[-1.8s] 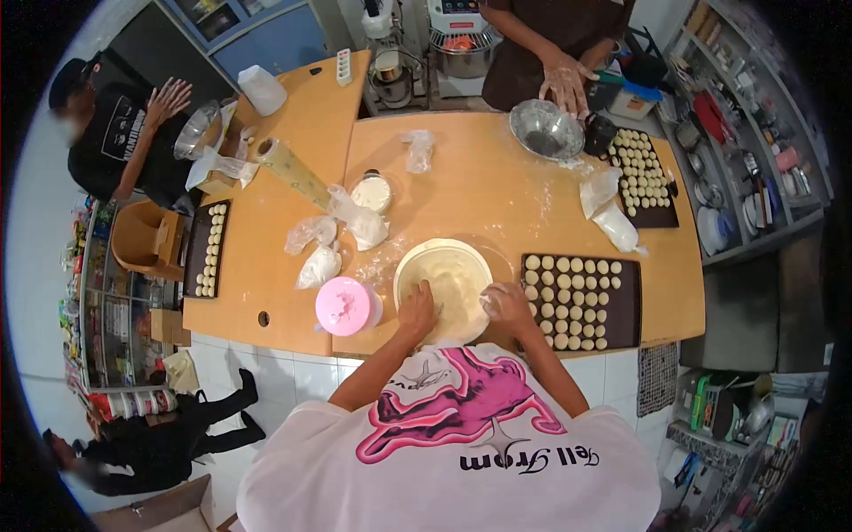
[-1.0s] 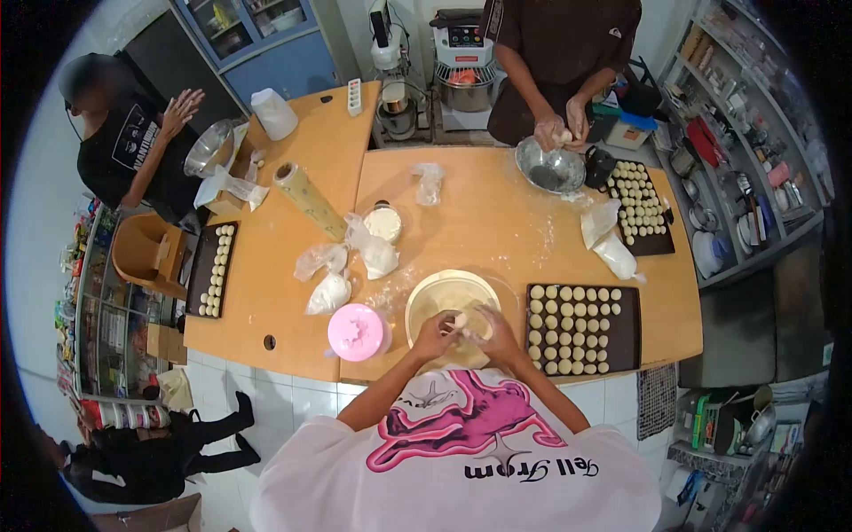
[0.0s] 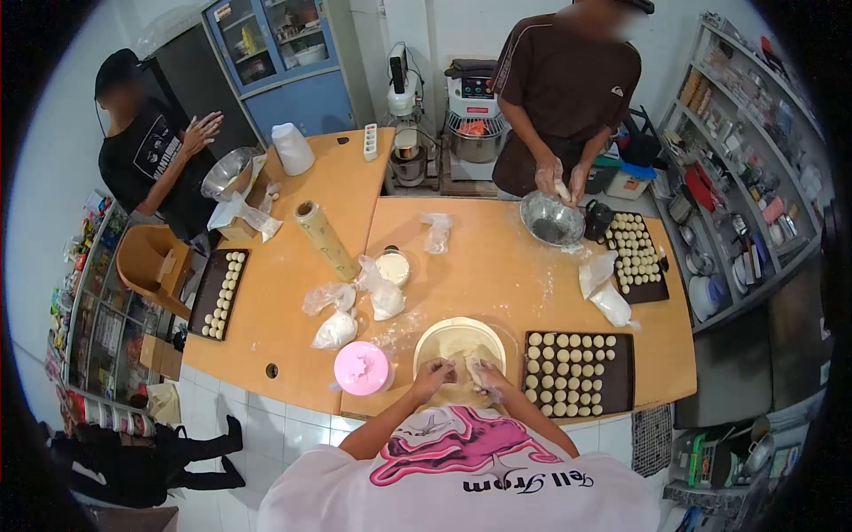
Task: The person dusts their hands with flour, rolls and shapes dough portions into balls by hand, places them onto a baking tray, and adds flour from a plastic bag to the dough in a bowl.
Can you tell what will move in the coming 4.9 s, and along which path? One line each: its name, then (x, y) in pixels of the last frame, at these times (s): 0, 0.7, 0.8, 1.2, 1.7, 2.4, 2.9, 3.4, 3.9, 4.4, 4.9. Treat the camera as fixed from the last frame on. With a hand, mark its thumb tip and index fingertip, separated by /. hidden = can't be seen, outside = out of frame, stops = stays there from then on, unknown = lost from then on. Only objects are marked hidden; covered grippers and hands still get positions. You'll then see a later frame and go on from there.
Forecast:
clear plastic bag of flour: (382, 294) (382, 294) (382, 294) (382, 294) (382, 294) (382, 294) (382, 294) (382, 294) (387, 290) (475, 330) (502, 366)
lump of pale dough: (466, 371) (473, 353) (482, 353) (486, 363) (475, 356) (471, 365) (475, 363) (460, 362) (478, 355) (449, 357) (449, 357)
left hand: (451, 364)/(455, 366) (429, 314)/(447, 330) (442, 321)/(462, 329) (464, 350)/(460, 329) (456, 352)/(465, 343) (472, 361)/(471, 350) (476, 362)/(477, 345) (448, 328)/(453, 330) (368, 277)/(379, 269) (436, 301)/(472, 290) (455, 363)/(459, 362)
right hand: (472, 362)/(467, 365) (485, 348)/(474, 351) (495, 342)/(483, 344) (478, 353)/(476, 350) (484, 342)/(470, 349) (473, 347)/(461, 361) (472, 348)/(460, 355) (464, 350)/(462, 334) (470, 363)/(471, 350) (464, 352)/(465, 328) (502, 381)/(500, 370)

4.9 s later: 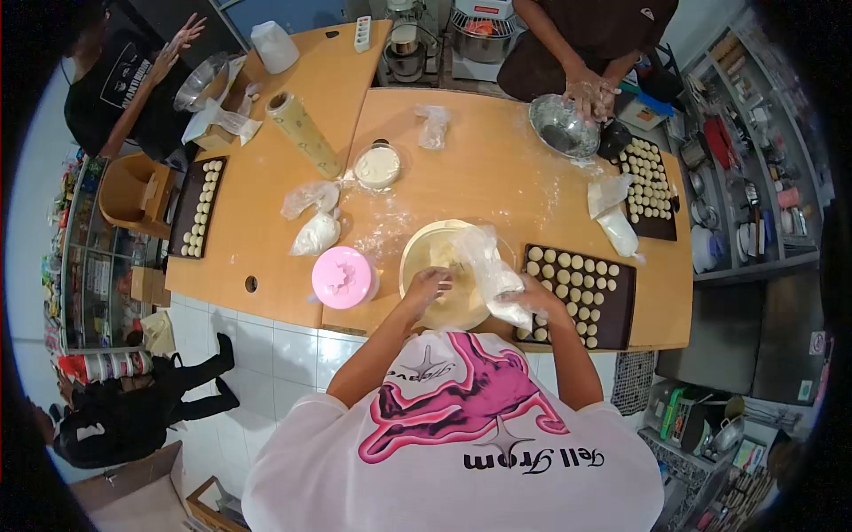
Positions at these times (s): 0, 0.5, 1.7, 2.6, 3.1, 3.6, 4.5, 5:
clear plastic bag of flour: (498, 281) (502, 298) (508, 301) stops
left hand: (446, 273)/(451, 272) (461, 271)/(470, 274) (471, 275)/(481, 278) (477, 286)/(484, 287) (480, 277)/(487, 281) (485, 281)/(492, 284) (489, 289)/(497, 286) (491, 293)/(498, 288)
right hand: (498, 299)/(496, 285) (498, 306)/(499, 300) (509, 306)/(506, 297) (509, 314)/(504, 295) (514, 310)/(512, 288) (518, 311)/(517, 286) (516, 312)/(513, 287) (515, 315)/(512, 295)

